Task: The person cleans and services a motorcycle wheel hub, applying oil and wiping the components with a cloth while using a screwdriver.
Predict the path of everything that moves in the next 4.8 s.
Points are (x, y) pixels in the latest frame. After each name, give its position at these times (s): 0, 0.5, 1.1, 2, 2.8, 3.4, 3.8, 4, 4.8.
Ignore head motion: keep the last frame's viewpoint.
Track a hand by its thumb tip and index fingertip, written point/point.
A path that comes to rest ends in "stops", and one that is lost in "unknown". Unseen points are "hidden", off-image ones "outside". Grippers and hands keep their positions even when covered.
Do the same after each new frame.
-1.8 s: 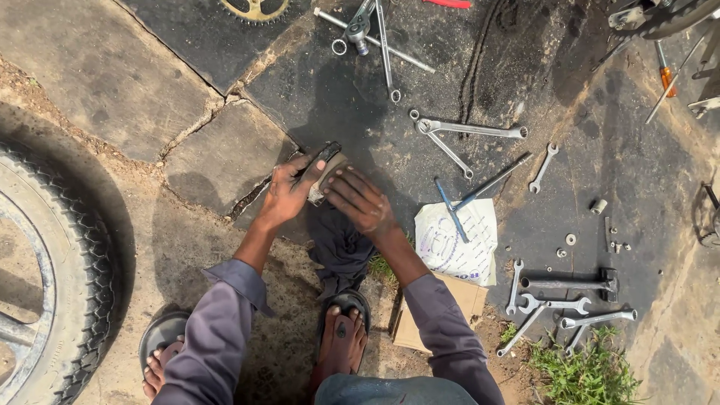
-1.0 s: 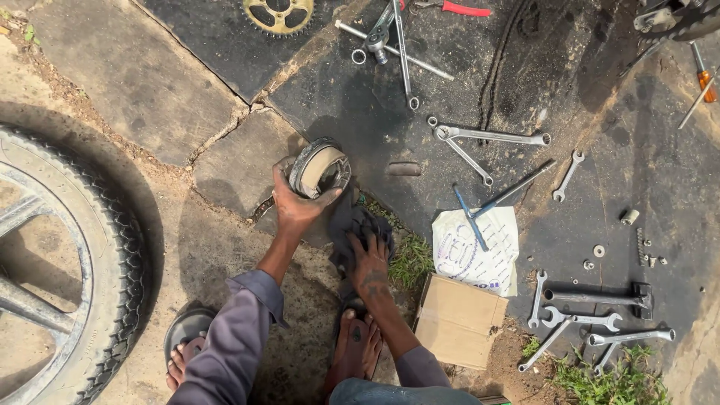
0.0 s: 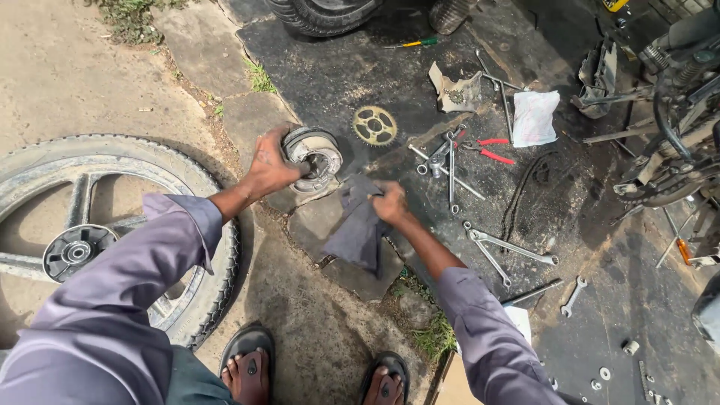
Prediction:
round metal drum brake plate with shoes: (314, 159) (300, 125) (291, 131) (339, 184) (356, 195) (381, 237) (431, 264) (435, 268) (424, 291)
dark grey cloth rag: (359, 225) (332, 218) (268, 274) stops
left hand: (308, 166)/(296, 131) (299, 128)/(264, 109) (294, 126)/(240, 113) (347, 176)/(349, 172) (363, 219)/(356, 173) (388, 231)/(378, 226) (425, 241)/(423, 244) (432, 236)/(435, 242) (398, 254)/(417, 264)
right hand: (372, 197)/(371, 180) (349, 196)/(349, 185) (288, 232)/(289, 215) (347, 226)/(369, 146) (354, 275)/(360, 262) (378, 282)/(392, 253) (420, 297)/(429, 273) (413, 298)/(426, 274) outside

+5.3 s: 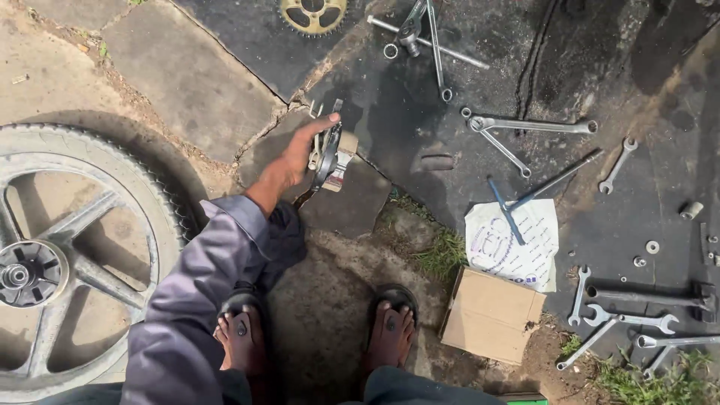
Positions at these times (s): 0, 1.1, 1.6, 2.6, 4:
orange oil can with long spout: hidden (424, 216) (423, 219) (408, 232) (404, 230)
left hand: (334, 116)/(345, 133) (352, 115)/(358, 132) (354, 114)/(357, 127) (357, 122)/(361, 136) (351, 117)/(355, 128)
right hand: (482, 302)/(497, 301) (448, 214)/(450, 233) (447, 215)/(449, 237) (437, 221)/(441, 255) (436, 225)/(438, 255)

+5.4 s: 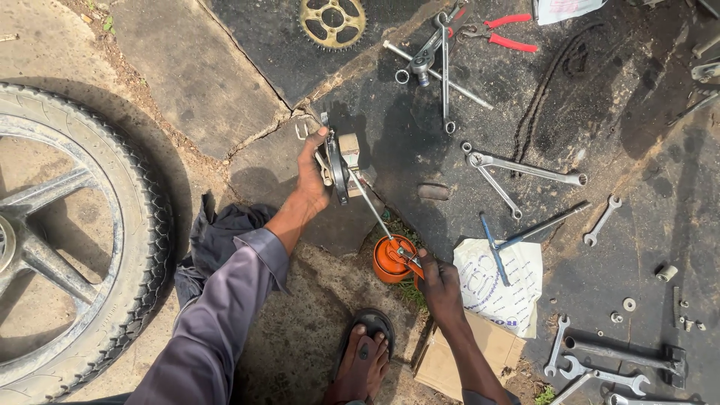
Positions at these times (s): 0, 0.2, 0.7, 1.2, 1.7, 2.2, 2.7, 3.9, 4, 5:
round metal drum brake plate with shoes: (340, 165) (341, 165) (338, 163) (334, 177) (333, 186) (344, 178) (347, 165) stops
orange oil can with long spout: (395, 259) (396, 259) (395, 258) (404, 261) (402, 262) (409, 264) (387, 276) (391, 277) stops
left hand: (319, 131)/(345, 142) (319, 130)/(346, 144) (315, 129)/(345, 140) (306, 132)/(338, 141) (303, 138)/(330, 147) (297, 148)/(338, 151) (290, 132)/(330, 131) (287, 131)/(333, 128) (290, 132)/(335, 130) (291, 135)/(341, 132)
right hand: (424, 252)/(421, 280) (423, 251)/(423, 281) (422, 251)/(421, 282) (439, 257)/(438, 286) (432, 259)/(432, 291) (440, 262)/(438, 293) (422, 266)/(427, 296) (421, 268)/(429, 301) (419, 268)/(429, 302) (426, 267)/(430, 297)

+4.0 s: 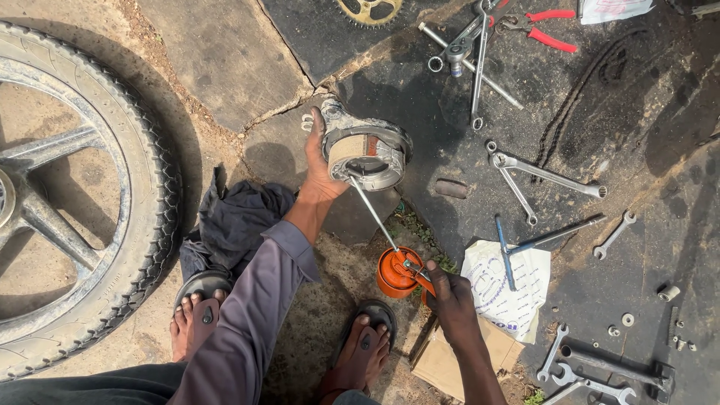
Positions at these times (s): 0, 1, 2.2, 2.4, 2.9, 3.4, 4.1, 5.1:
orange oil can with long spout: (401, 271) (404, 271) (411, 251) (414, 255) stops
right hand: (431, 265)/(437, 300) (438, 265)/(439, 295) (450, 248)/(440, 267) (453, 249)/(447, 276) stops

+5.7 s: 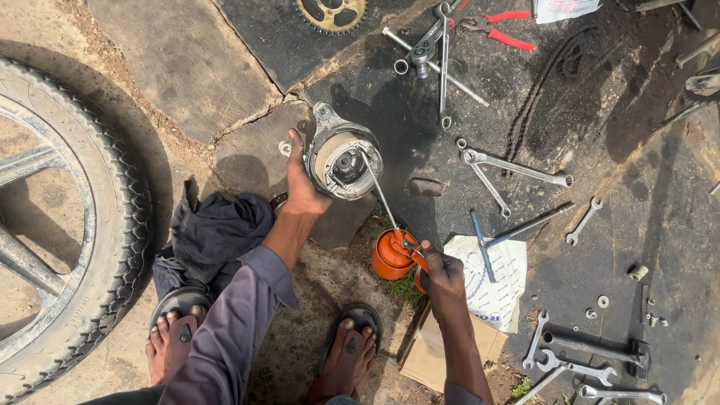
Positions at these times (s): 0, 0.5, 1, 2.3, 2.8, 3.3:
round metal drum brake plate with shoes: (344, 161) (338, 160) (360, 206) outside hidden hidden
dark grey cloth rag: (213, 235) (213, 235) (213, 235) (249, 272) (194, 262) (179, 395)
orange oil can with long spout: (395, 254) (413, 243) (407, 146) (401, 150) stops
left hand: (287, 131)/(334, 130) (283, 131)/(331, 129) (337, 158)/(356, 166) (250, 298)/(261, 282) (129, 275)/(89, 254) (23, 391)/outside
right hand: (427, 243)/(424, 273) (463, 248)/(451, 262) (429, 159)/(417, 165) outside (212, 337)/(194, 315) (146, 357)/(114, 334)

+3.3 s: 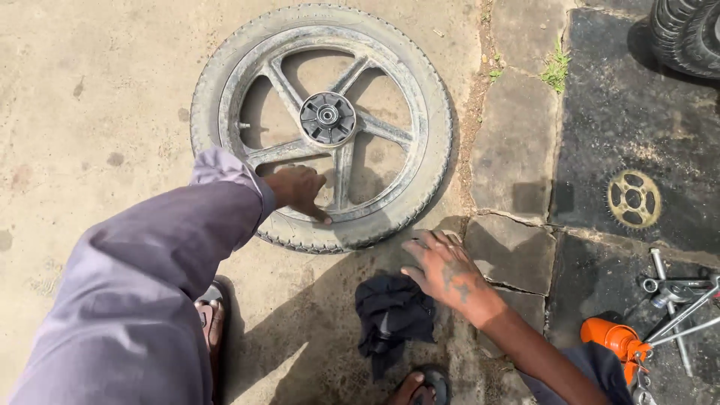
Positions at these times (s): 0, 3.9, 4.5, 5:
dark grey cloth rag: (394, 315) (367, 74) (469, 67) (323, 133)
five-spoke motorcycle wheel with tire: (326, 119) hidden outside (367, 15)
right hand: (408, 277)/(408, 249) (389, 69)/(380, 55) (426, 107)/(423, 85) (397, 96)/(400, 77)

